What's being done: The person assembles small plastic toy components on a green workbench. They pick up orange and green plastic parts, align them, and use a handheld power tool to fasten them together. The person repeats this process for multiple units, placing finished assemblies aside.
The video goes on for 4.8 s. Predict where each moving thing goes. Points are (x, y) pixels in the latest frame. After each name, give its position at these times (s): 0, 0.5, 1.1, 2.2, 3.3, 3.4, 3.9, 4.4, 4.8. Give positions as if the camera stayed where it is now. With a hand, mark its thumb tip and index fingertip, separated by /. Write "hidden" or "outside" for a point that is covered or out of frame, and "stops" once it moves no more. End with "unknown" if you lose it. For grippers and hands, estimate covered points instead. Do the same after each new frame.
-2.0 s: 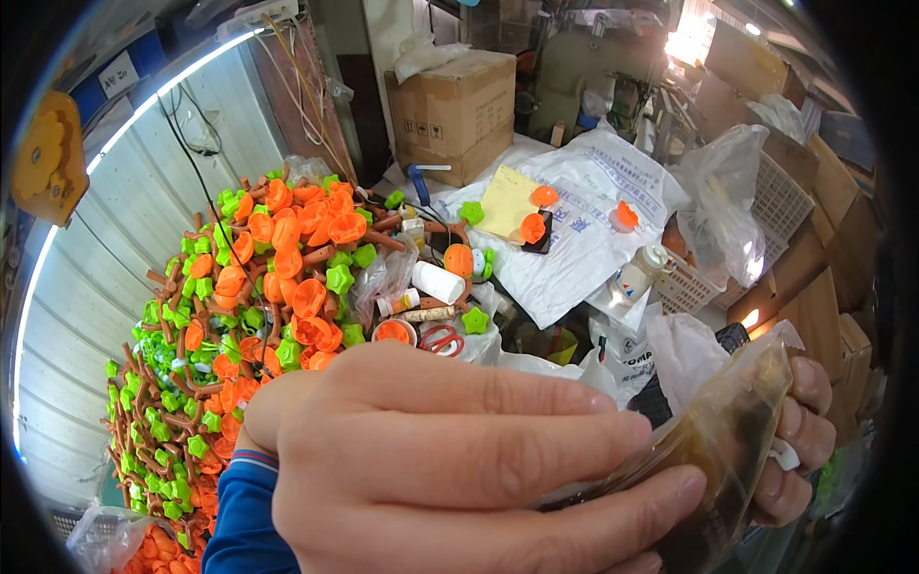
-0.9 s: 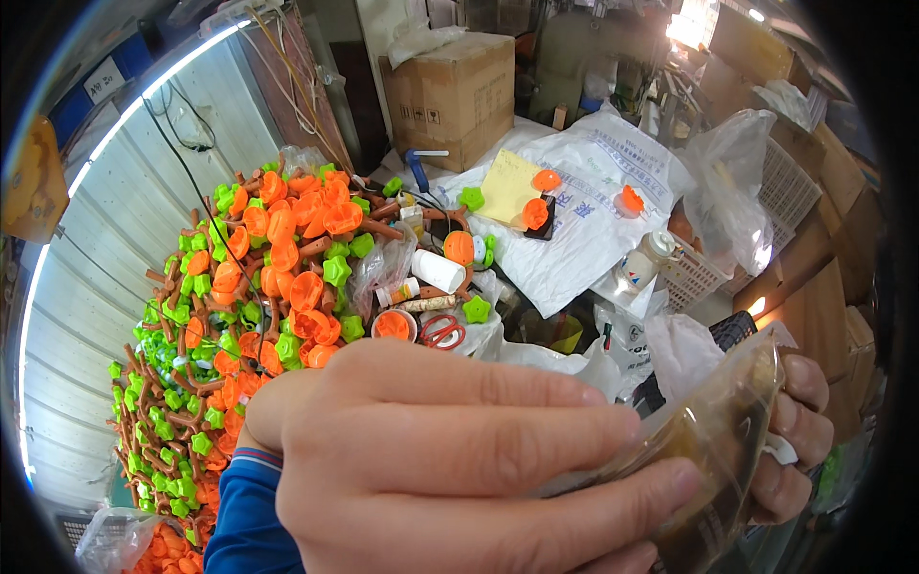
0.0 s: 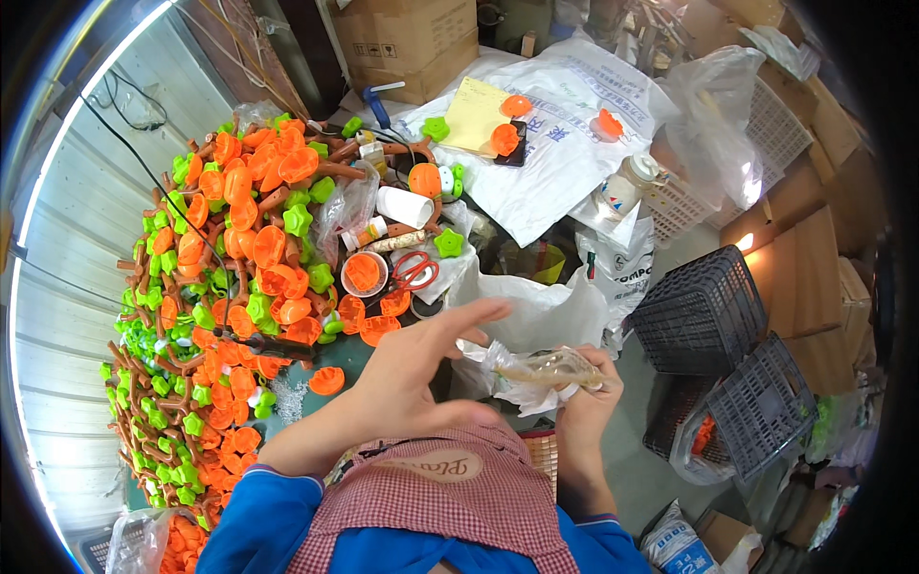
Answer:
clear plastic drink pouch: (543, 373) (557, 378) (562, 388) (620, 373) (633, 288) (627, 287) (619, 282) (556, 369) (576, 459)
crumpled white tissue: (534, 400) (536, 412) (554, 436) (578, 417) (571, 382) (566, 384) (567, 386) (586, 366) (610, 341)
left hand: (500, 425)/(494, 293) (475, 362)/(473, 297) (516, 350)/(533, 299) (523, 341)/(535, 277) (557, 354)/(552, 335) (552, 354)/(546, 337) (539, 353)/(528, 341) (511, 362)/(535, 295) (460, 484)/(487, 475)
right hand: (551, 367)/(563, 358) (547, 386)/(564, 374) (568, 411)/(584, 405) (600, 390)/(614, 374) (613, 337)/(613, 318) (608, 337)/(609, 317) (598, 333)/(602, 312) (596, 371)/(617, 349) (615, 451)/(651, 432)

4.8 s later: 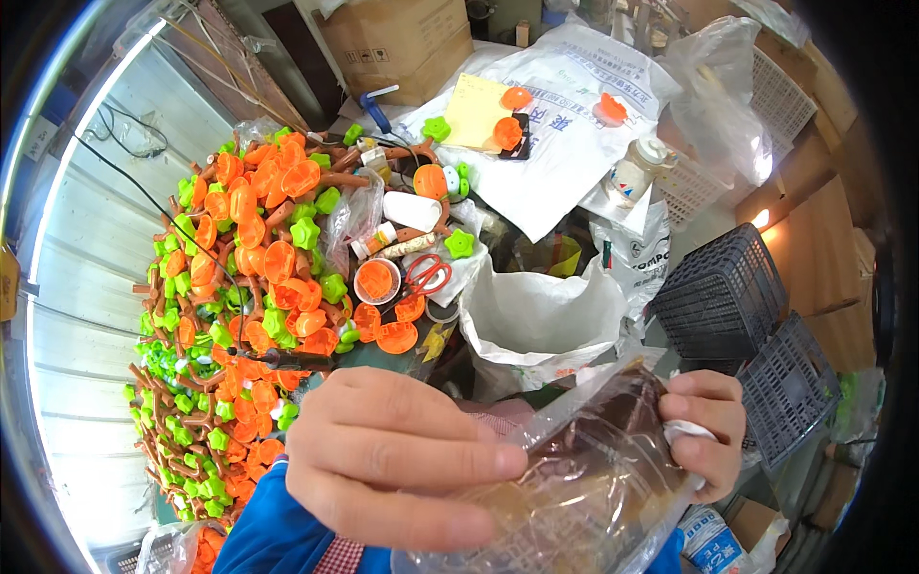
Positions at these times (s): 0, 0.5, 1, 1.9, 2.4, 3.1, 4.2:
clear plastic drink pouch: (582, 481) (648, 474) (738, 475) (778, 509) (784, 534) (651, 440) (607, 229)
crumpled white tissue: (621, 348) (670, 288) (763, 246) (824, 268) (842, 276) hidden (571, 356)
left hand: (455, 511)/(481, 504) (495, 531)/outside (489, 552)/outside outside outside (495, 513)/(565, 552) (537, 317)/(529, 299)
right hand: (627, 466)/(666, 446) (691, 439)/(763, 448) (780, 466)/(835, 467) unknown

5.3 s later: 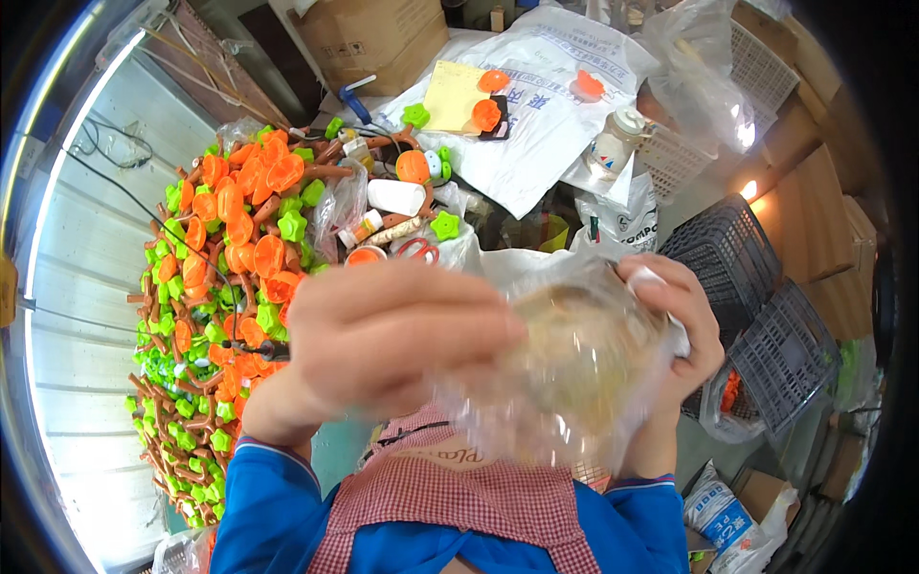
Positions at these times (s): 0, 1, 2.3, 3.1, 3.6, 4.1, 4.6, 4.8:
clear plastic drink pouch: (560, 366) (761, 439) hidden hidden hidden (658, 369) (604, 211) (592, 209)
crumpled white tissue: hidden (759, 209) hidden hidden hidden (667, 314) (573, 315) (576, 323)
left hand: (487, 358)/(504, 324) (511, 550)/outside unknown
right hand: (611, 318)/(634, 281) (779, 460)/(845, 421) unknown

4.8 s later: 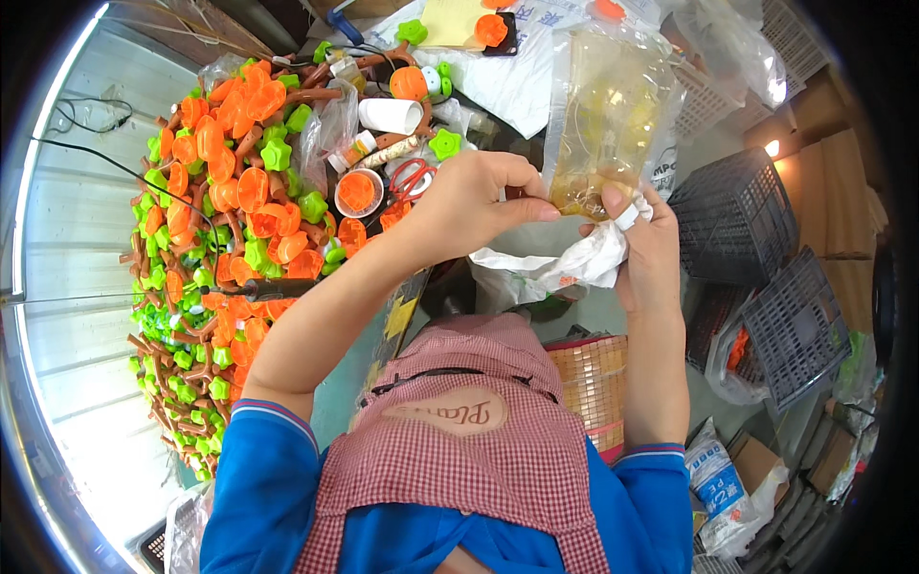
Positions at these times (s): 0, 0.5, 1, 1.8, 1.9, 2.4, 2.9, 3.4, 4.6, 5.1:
clear plastic drink pouch: (609, 122) (590, 128) (577, 150) (571, 223) (569, 222) (581, 335) (646, 419) (687, 449) hidden hidden
left hand: (548, 216)/(540, 207) (542, 234)/(535, 210) (521, 142)/(513, 84) (506, 245)/(525, 176) (509, 243)/(526, 172) (499, 327)/(519, 287) (485, 456)/(492, 480) (395, 538)/outside unknown
right hand: (608, 183)/(598, 168) (594, 188)/(589, 172) (592, 204)/(593, 185) (629, 248)/(626, 202) (623, 247)/(626, 203) (639, 273)/(677, 236) (698, 360)/(786, 295) (732, 404)/(834, 384) unknown

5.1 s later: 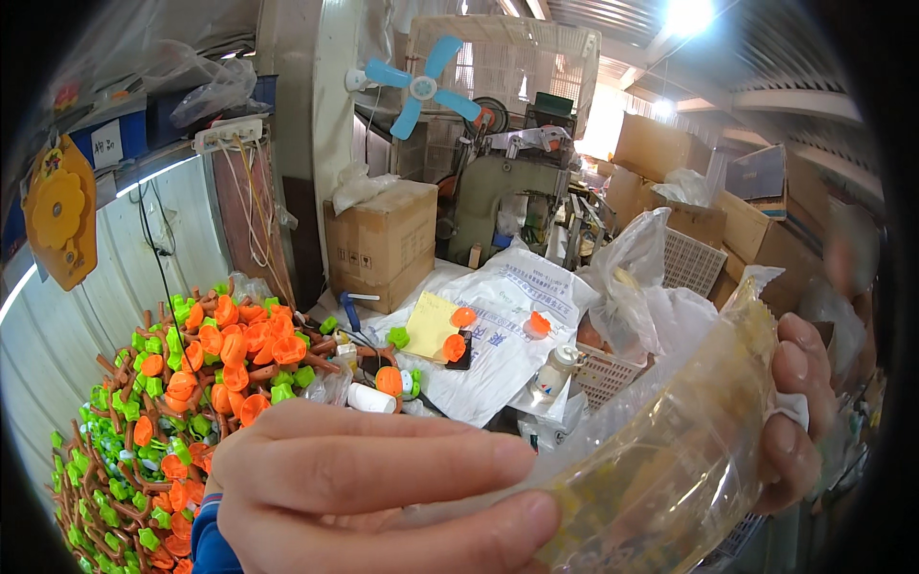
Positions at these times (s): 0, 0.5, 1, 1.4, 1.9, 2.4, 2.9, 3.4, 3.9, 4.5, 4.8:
clear plastic drink pouch: (668, 445) (667, 448) (512, 467) (484, 494) (485, 510) hidden hidden hidden hidden hidden hidden
crumpled white tissue: (681, 319) (692, 322) (544, 468) (515, 487) (508, 497) (505, 501) (476, 503) (477, 491) (461, 515) hidden hidden
left hand: (495, 541)/(490, 568) (536, 549)/(493, 558) (474, 460)/(478, 432) (412, 460)/(419, 448) (390, 447)/(434, 444) (416, 444)/(458, 440) (471, 480)/(494, 455) (483, 553)/(488, 499) (454, 559)/(464, 546) outside outside
right hand: (704, 457)/(795, 415) (700, 419)/(781, 445) (550, 447)/(567, 424) (517, 491)/(512, 474) (509, 499)/(508, 485) (522, 475)/(504, 474) (476, 499)/(460, 491) (496, 486)/(467, 481) (468, 502)/(465, 502) (436, 498)/(434, 487) (436, 573)/(426, 566)

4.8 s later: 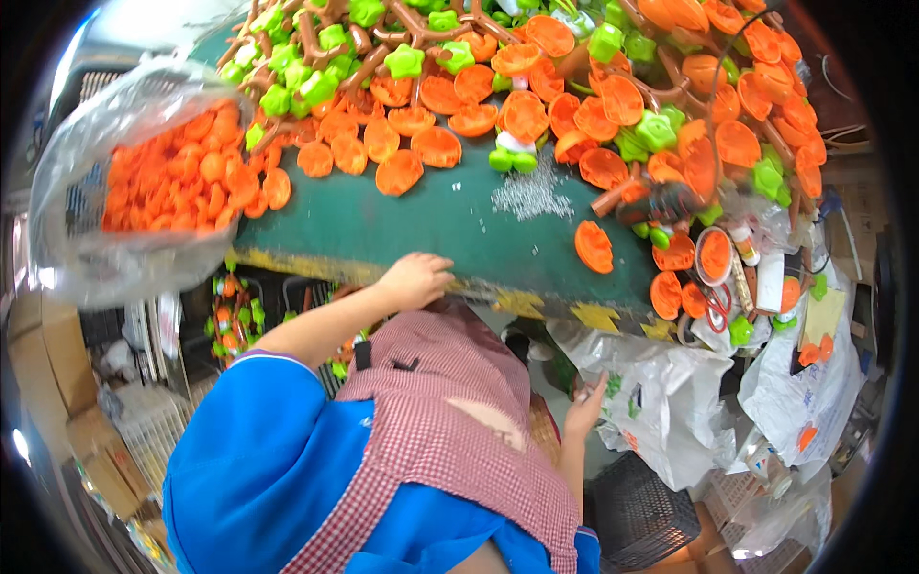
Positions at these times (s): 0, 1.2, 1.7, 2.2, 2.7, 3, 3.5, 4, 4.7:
green and white toy figure with ring: (514, 146) (514, 146) (514, 146) (514, 146) (514, 146) (517, 144) (495, 96) (457, 235) (466, 233)
left hand: (439, 295)/(452, 277) (414, 265)/(431, 269) (419, 269)/(440, 267) (420, 280)/(441, 276) (426, 253)/(445, 244) (502, 173)/(517, 153) (476, 93)/(485, 84) (455, 214)/(454, 218) (460, 281)/(455, 279)
right hand: (585, 391)/(590, 377) (463, 418)/(473, 416) (463, 363)/(470, 364) (536, 339)/(541, 341) (559, 327)/(563, 319) (608, 257)/(622, 249) (633, 242)/(662, 243) (543, 161)/(547, 155) (603, 27)/(630, 39)

